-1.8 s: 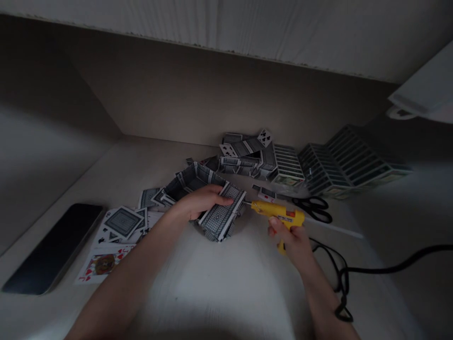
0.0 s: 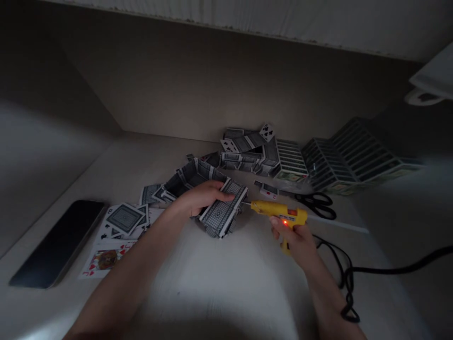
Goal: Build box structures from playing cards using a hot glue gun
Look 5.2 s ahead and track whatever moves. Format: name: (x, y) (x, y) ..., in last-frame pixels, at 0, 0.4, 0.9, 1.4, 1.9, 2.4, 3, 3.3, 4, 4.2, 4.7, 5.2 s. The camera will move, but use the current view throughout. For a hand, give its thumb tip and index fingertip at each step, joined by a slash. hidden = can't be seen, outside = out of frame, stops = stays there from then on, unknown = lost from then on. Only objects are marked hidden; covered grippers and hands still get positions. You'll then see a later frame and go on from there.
yellow hot glue gun: (284, 213) (283, 213) (283, 215) (282, 215) (282, 215) (281, 217) (280, 218) (279, 219) (278, 221) stops
right hand: (271, 217)/(279, 236) (270, 219)/(279, 238) (270, 220)/(266, 227) (270, 218)/(270, 233) (270, 219)/(273, 239) (269, 221)/(274, 241) (268, 223)/(276, 244) (267, 224)/(276, 246) (265, 226)/(276, 246) (264, 227)/(276, 245) (265, 226)/(272, 246) (265, 228)/(270, 248)

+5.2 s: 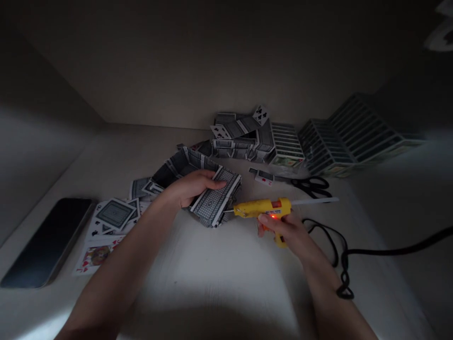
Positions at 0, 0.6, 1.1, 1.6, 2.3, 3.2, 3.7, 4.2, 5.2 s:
yellow hot glue gun: (269, 209) (268, 209) (267, 211) (267, 211) (265, 212) (316, 193) (325, 194) (327, 196) (323, 195)
right hand: (259, 216)/(265, 235) (257, 216)/(269, 239) (255, 220)/(269, 238) (255, 222)/(269, 237) (253, 224)/(266, 236) (322, 182)/(310, 186) (326, 189)/(316, 190) (327, 189)/(322, 195) (217, 227)/(239, 187)

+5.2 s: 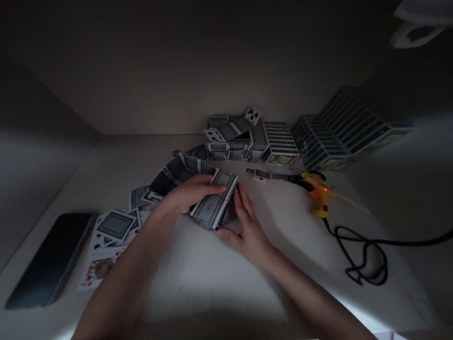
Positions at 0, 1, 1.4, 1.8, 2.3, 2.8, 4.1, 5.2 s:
left hand: (230, 188)/(229, 188) (231, 189)/(230, 190) (231, 187)/(229, 191) (232, 185)/(230, 191) (231, 183)/(229, 191) (232, 185)/(225, 189) (231, 201)/(232, 185) (230, 201)/(231, 184)

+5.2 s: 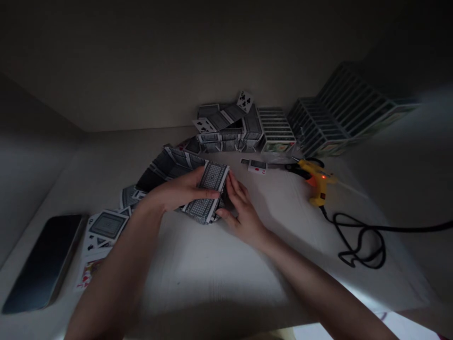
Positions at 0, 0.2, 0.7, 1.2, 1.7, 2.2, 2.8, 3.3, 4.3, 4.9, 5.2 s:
left hand: (222, 195)/(223, 177) (221, 194)/(222, 174) (221, 193)/(223, 175) (222, 193)/(223, 176) (221, 193)/(222, 177) (222, 193)/(222, 177) (220, 193)/(221, 177) (220, 193)/(222, 178) (223, 180)/(223, 179) (223, 171)/(220, 172) (223, 172)/(221, 171)

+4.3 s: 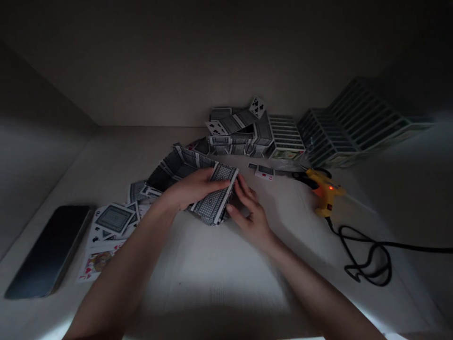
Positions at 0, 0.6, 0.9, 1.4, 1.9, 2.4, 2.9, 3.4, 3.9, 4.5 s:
right hand: (228, 208)/(235, 180) (228, 206)/(234, 178) (228, 207)/(235, 178) (228, 206)/(235, 178) (229, 206)/(237, 177) (228, 206)/(236, 178) (229, 205)/(233, 182) (238, 193)/(235, 184) (234, 183)/(235, 167) (234, 182)/(233, 167)

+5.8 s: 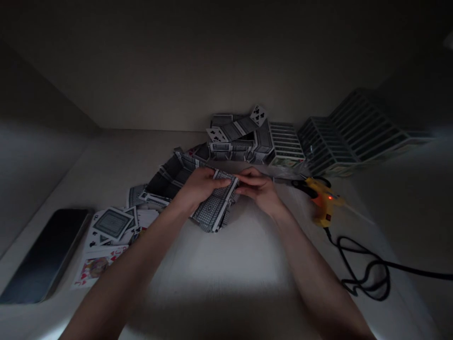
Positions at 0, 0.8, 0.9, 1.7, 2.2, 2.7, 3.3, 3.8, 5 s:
right hand: (234, 190)/(233, 177) (239, 177)/(240, 191) (237, 178)/(240, 191) (238, 177)/(237, 183) (238, 176)/(237, 183) (238, 176)/(237, 182) (236, 183)/(235, 180) (240, 184)/(235, 179) (235, 191)/(236, 179)

